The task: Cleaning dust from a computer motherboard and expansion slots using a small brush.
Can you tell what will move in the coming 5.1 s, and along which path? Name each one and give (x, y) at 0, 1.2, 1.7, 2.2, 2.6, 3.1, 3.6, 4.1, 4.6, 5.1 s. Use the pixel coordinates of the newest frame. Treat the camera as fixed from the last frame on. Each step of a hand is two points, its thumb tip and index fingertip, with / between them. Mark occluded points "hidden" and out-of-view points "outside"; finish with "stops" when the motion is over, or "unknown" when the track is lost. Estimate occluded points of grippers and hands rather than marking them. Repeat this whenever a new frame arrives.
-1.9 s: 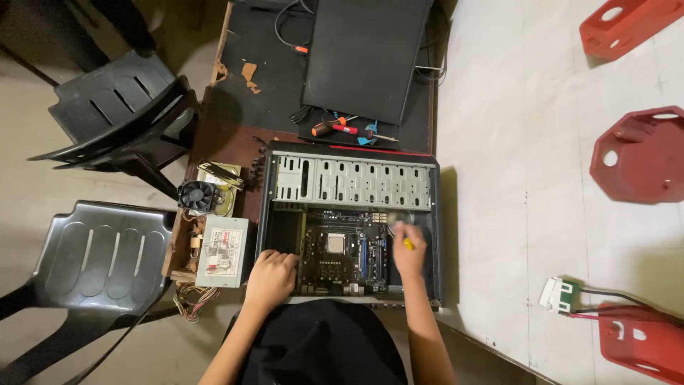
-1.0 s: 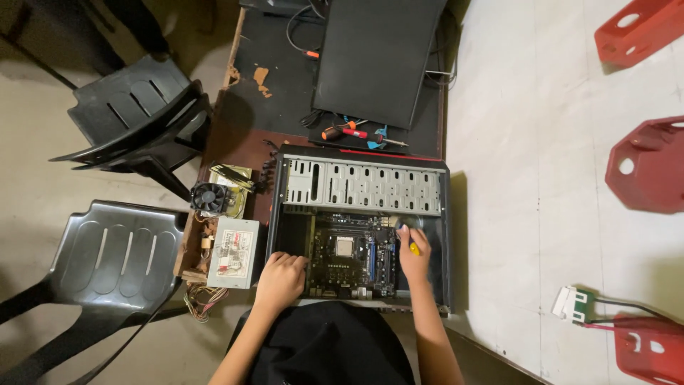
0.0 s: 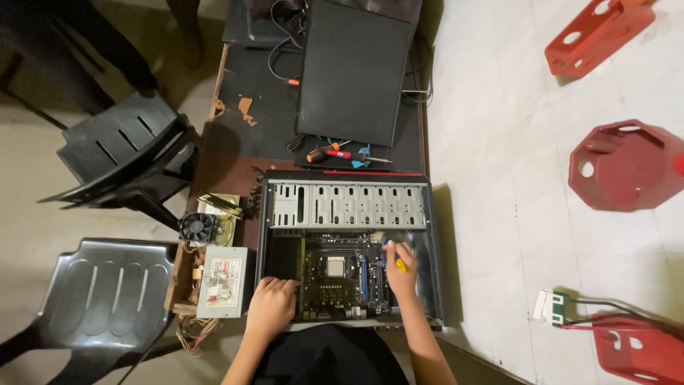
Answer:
small brush with blue and yellow handle: (390, 250) (387, 251) (398, 252) (391, 252) (385, 252) (376, 250) (362, 249) (362, 250) (360, 249) (351, 256)
left hand: (290, 291)/(294, 289) (290, 292)/(296, 285) (290, 292)/(296, 286) (291, 292)/(296, 287) (273, 277)/(279, 259) (275, 275)/(261, 243) stops
right hand: (387, 246)/(382, 247) (393, 245)/(382, 247) (400, 244)/(392, 246) (391, 246)/(383, 248) (388, 245)/(379, 245) (372, 245)/(372, 252) (362, 242)/(356, 248) (359, 245)/(357, 247) (357, 245)/(356, 245) (349, 249)/(344, 251)

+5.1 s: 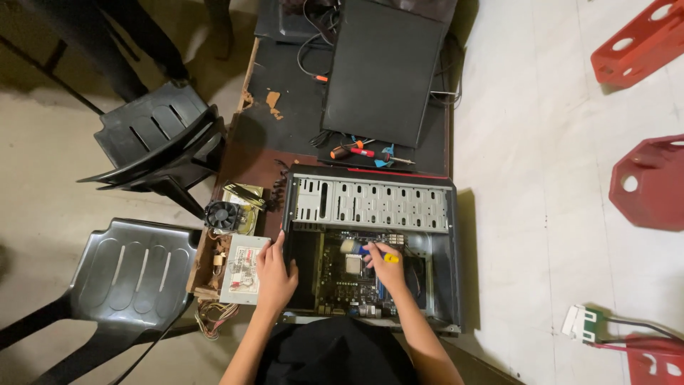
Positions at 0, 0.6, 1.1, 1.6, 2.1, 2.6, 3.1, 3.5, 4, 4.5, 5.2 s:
small brush with blue and yellow handle: (370, 252) (372, 247) (367, 246) (369, 243) (352, 239) (345, 240) (349, 242) (347, 250) (342, 259) (340, 260) (375, 273)
left hand: (294, 263)/(284, 234) (293, 264)/(284, 234) (295, 263)/(284, 234) (295, 265)/(284, 235) (295, 264)/(284, 235) (296, 265)/(284, 234) (295, 264)/(284, 234) (295, 264)/(284, 234) (293, 259)/(283, 235) (294, 259)/(282, 234) (312, 267)/(314, 251)
right hand: (368, 245)/(363, 247) (378, 239)/(367, 243) (366, 240)/(362, 247) (361, 245)/(355, 241) (345, 243)/(341, 239) (340, 242)/(336, 239) (345, 245)/(339, 242) (344, 249)/(340, 247) (335, 261)/(335, 261) (332, 259)/(331, 260) (382, 254)/(386, 246)

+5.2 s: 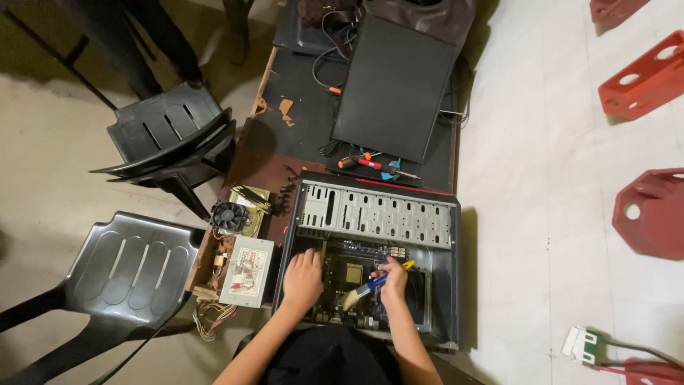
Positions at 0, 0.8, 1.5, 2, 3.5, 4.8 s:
small brush with blue and yellow handle: (375, 283) (372, 284) (376, 280) (376, 269) (342, 290) (358, 257)
left hand: (313, 273)/(317, 257) (325, 260)/(327, 251) (325, 261)/(324, 250) (293, 252)/(302, 236) (290, 250)/(287, 238) (291, 252)/(288, 238)
right hand: (383, 265)/(388, 257) (377, 264)/(381, 256) (383, 260)/(383, 256) (388, 251)/(373, 254) (328, 287)/(330, 296) (355, 256)/(350, 253)

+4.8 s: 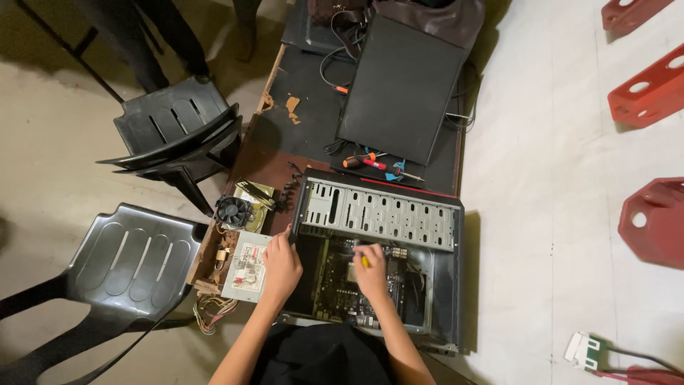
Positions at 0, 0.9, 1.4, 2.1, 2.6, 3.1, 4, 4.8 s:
small brush with blue and yellow handle: (360, 256) (327, 277) (325, 273) (325, 261) (324, 268) (316, 290) (392, 263) (352, 257)
right hand: (357, 254)/(353, 251) (322, 282)/(324, 285) (318, 286)/(315, 285) (317, 263)/(320, 252) (318, 290)/(317, 274) (307, 298)/(319, 303) (390, 263)/(385, 261) (348, 256)/(346, 254)

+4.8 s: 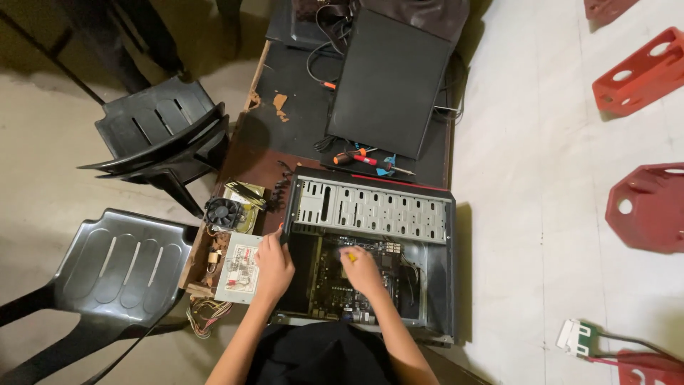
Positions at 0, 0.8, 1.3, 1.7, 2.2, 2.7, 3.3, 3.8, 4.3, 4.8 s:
small brush with blue and yellow handle: (345, 255) (360, 260) (357, 267) (358, 283) (332, 286) (341, 287) (333, 285) (342, 282) (385, 277) (401, 296)
right hand: (341, 254)/(339, 252) (358, 261)/(352, 258) (357, 268)/(351, 262) (355, 281)/(350, 279) (332, 283)/(320, 282) (335, 281)/(332, 285) (332, 284)/(323, 282) (340, 282)/(340, 298) (383, 278)/(377, 274) (404, 293)/(395, 291)

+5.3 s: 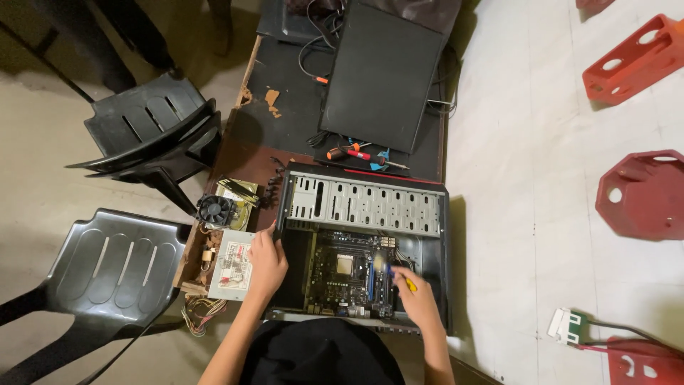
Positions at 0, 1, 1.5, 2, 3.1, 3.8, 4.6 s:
small brush with blue and yellow handle: (395, 274) (386, 270) (382, 271) (387, 277) (399, 267) (407, 272) (404, 281)
right hand: (396, 278)/(391, 267) (387, 274)/(383, 266) (380, 274)/(378, 268) (385, 278)/(383, 272) (401, 269)/(396, 261) (409, 273)/(404, 267) (403, 282)/(399, 277)

